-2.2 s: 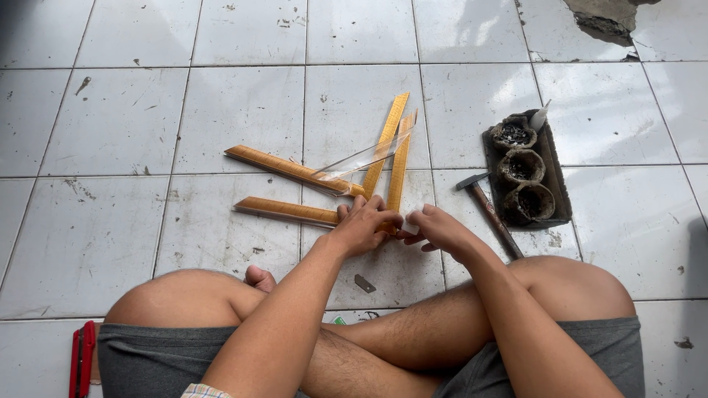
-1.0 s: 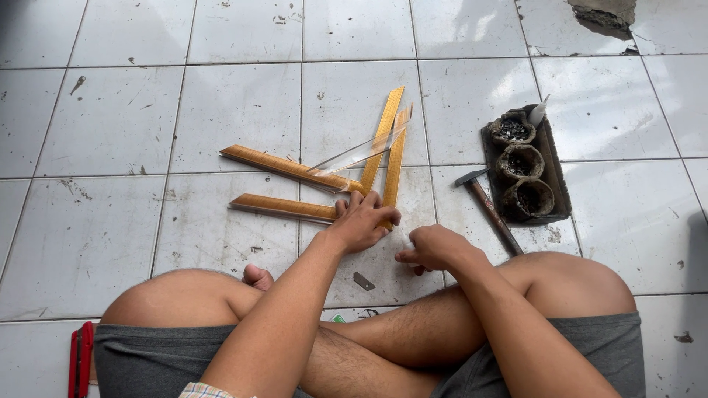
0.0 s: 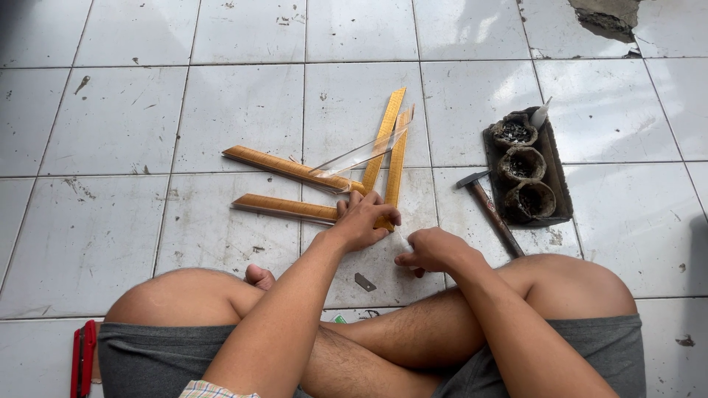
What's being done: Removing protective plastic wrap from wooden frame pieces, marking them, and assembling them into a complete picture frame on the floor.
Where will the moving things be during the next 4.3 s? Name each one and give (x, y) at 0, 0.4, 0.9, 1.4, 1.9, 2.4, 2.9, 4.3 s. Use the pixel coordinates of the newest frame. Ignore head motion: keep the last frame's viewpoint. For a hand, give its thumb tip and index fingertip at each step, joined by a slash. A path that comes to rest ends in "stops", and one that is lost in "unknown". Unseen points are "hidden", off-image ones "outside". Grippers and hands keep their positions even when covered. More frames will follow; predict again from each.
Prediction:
small white glue bottle: (405, 240) (411, 235) hidden hidden hidden (411, 224) (402, 240) (401, 241)
left hand: (386, 232)/(394, 227) (384, 231)/(399, 217) (384, 232)/(400, 207) (385, 231)/(397, 218) (387, 230)/(396, 222) stops
right hand: (395, 257)/(412, 261) (402, 247)/(420, 249) (398, 204)/(404, 216) (398, 204)/(403, 215) (398, 206)/(402, 216) (399, 232)/(415, 237) (393, 256)/(409, 258) (393, 256)/(408, 260)

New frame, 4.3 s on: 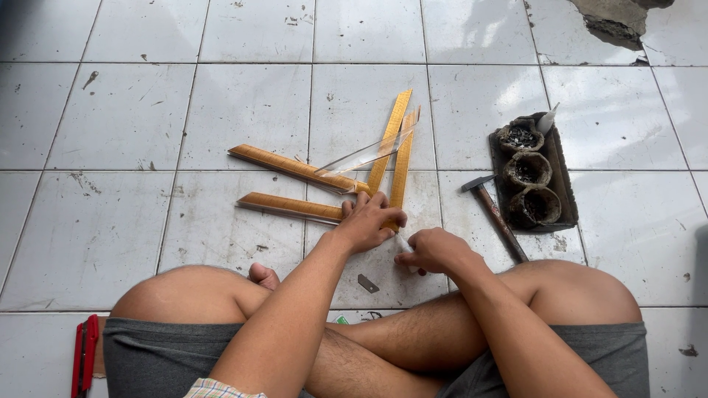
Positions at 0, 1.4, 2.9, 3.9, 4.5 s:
small white glue bottle: (405, 243) (405, 242) (451, 206) stops
right hand: (398, 258)/(412, 262) (397, 257)/(411, 261) (390, 232)/(396, 233) (411, 226)/(415, 243) (408, 230)/(413, 240)

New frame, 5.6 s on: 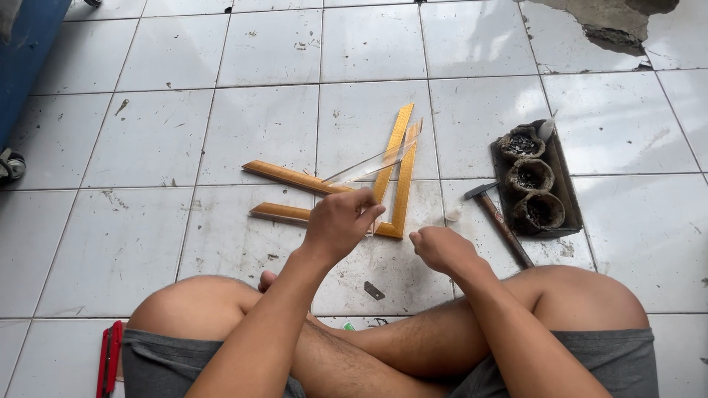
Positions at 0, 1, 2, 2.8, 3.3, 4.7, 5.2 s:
gold L-shaped frame piece with loose plastic wrap: (399, 210) (403, 216) (400, 237) (389, 236) (393, 234) (393, 243) (395, 243)
left hand: (378, 207)/(374, 214) (376, 236)/(384, 218) (369, 211)/(355, 201) (376, 204)/(367, 195) (382, 209)/(372, 194) (376, 243)/(359, 190) (390, 239)/(390, 199)
right hand: (416, 234)/(420, 249) (409, 205)/(408, 218) (401, 234)/(397, 222) (403, 245)/(403, 228) (405, 249)/(407, 231) (392, 248)/(404, 236) (391, 244)/(401, 237)

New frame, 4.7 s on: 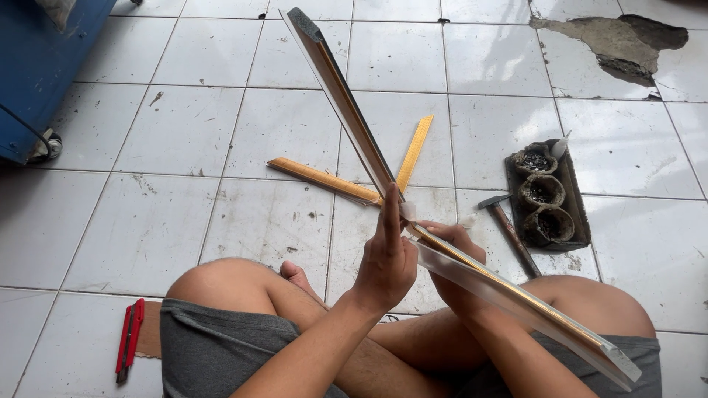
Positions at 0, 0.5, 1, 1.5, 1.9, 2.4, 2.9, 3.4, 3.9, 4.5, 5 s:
gold L-shaped frame piece with loose plastic wrap: (421, 235) (422, 237) (421, 238) (424, 246) stops
small white glue bottle: (466, 221) (466, 221) (466, 221) (466, 221) (466, 221) (469, 224) (468, 224) (459, 223) (460, 241) (453, 244) (451, 243)
left hand: (402, 237)/(393, 185) (411, 237)/(418, 197) (409, 235)/(415, 205) (411, 242)/(418, 213) (414, 245)/(423, 218) (414, 246)/(424, 219) (413, 247)/(422, 219) (410, 242)/(419, 215) (413, 242)/(425, 218) stops
right hand: (414, 245)/(426, 234) (414, 240)/(424, 233) (414, 246)/(423, 226) (497, 228)/(501, 204) (467, 223)/(465, 215) (465, 223)/(465, 218) (462, 225)/(461, 219) (449, 225)/(449, 213) (451, 254)/(444, 245) (444, 255)/(437, 247) (443, 255)/(438, 247)

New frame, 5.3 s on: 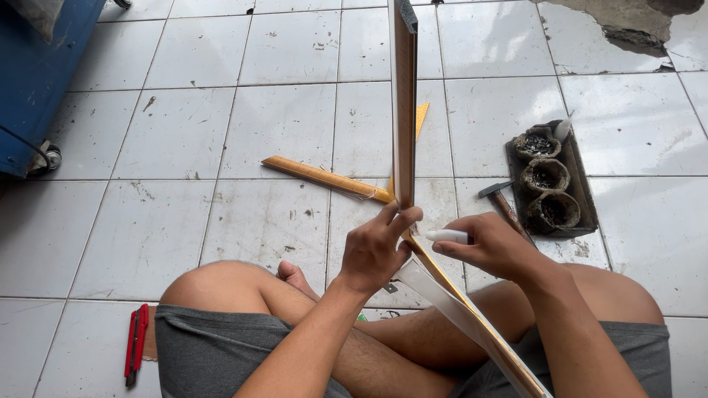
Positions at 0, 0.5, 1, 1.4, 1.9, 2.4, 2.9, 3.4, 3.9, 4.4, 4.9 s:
gold L-shaped frame piece with loose plastic wrap: (417, 245) (415, 242) (416, 238) (415, 238) (414, 220) (409, 221) (409, 223) (410, 216) (411, 217) (423, 228) (424, 222)
small white glue bottle: (447, 237) (457, 231) (462, 207) (465, 224) stops
left hand: (406, 240)/(422, 214) (407, 238)/(416, 211) (406, 236)/(410, 208) (406, 236)/(406, 206) (408, 233)/(400, 182) (388, 200)/(392, 180) (387, 203)/(390, 183) (388, 202)/(390, 179) (387, 202)/(388, 179) (402, 204)/(399, 187) (397, 198)/(379, 181)
right hand: (440, 247)/(437, 243) (443, 240)/(442, 238) (461, 217)/(456, 202) (488, 227)/(480, 199) (434, 221)/(425, 205) (431, 228)/(419, 215) (424, 233)/(414, 221) (426, 240)/(416, 220) (424, 238)/(416, 217) (467, 201)/(449, 197) (464, 191)/(435, 191)

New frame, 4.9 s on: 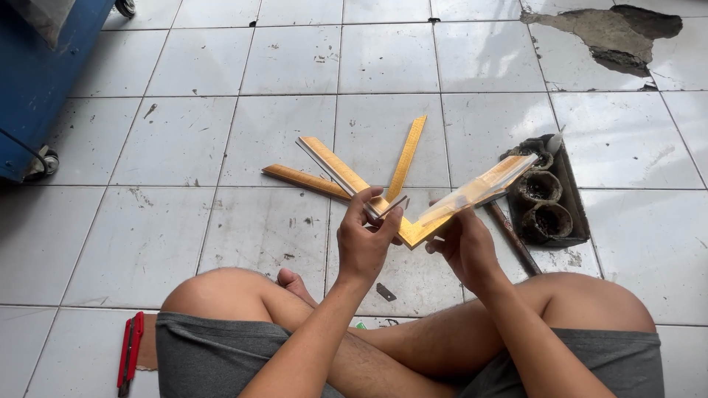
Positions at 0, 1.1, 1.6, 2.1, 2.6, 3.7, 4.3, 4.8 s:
gold L-shaped frame piece with loose plastic wrap: (423, 230) (425, 224) (451, 222) (460, 229) (423, 222) (390, 216) (389, 219) (393, 221)
small grey cutter blade piece: (386, 292) (386, 292) (386, 292) (386, 292) (386, 292) hidden hidden (399, 237)
left hand: (398, 206)/(380, 190) (407, 211)/(377, 188) (389, 202)/(395, 241) (417, 216)/(408, 243) (386, 198)/(397, 215) (355, 201)/(362, 209) stops
right hand: (461, 201)/(433, 201) (456, 208)/(443, 202) (475, 207)/(461, 201) (481, 200)/(463, 203) (466, 201)/(418, 219) (388, 291)/(380, 282) (386, 272)/(378, 269) (407, 240)/(400, 231)

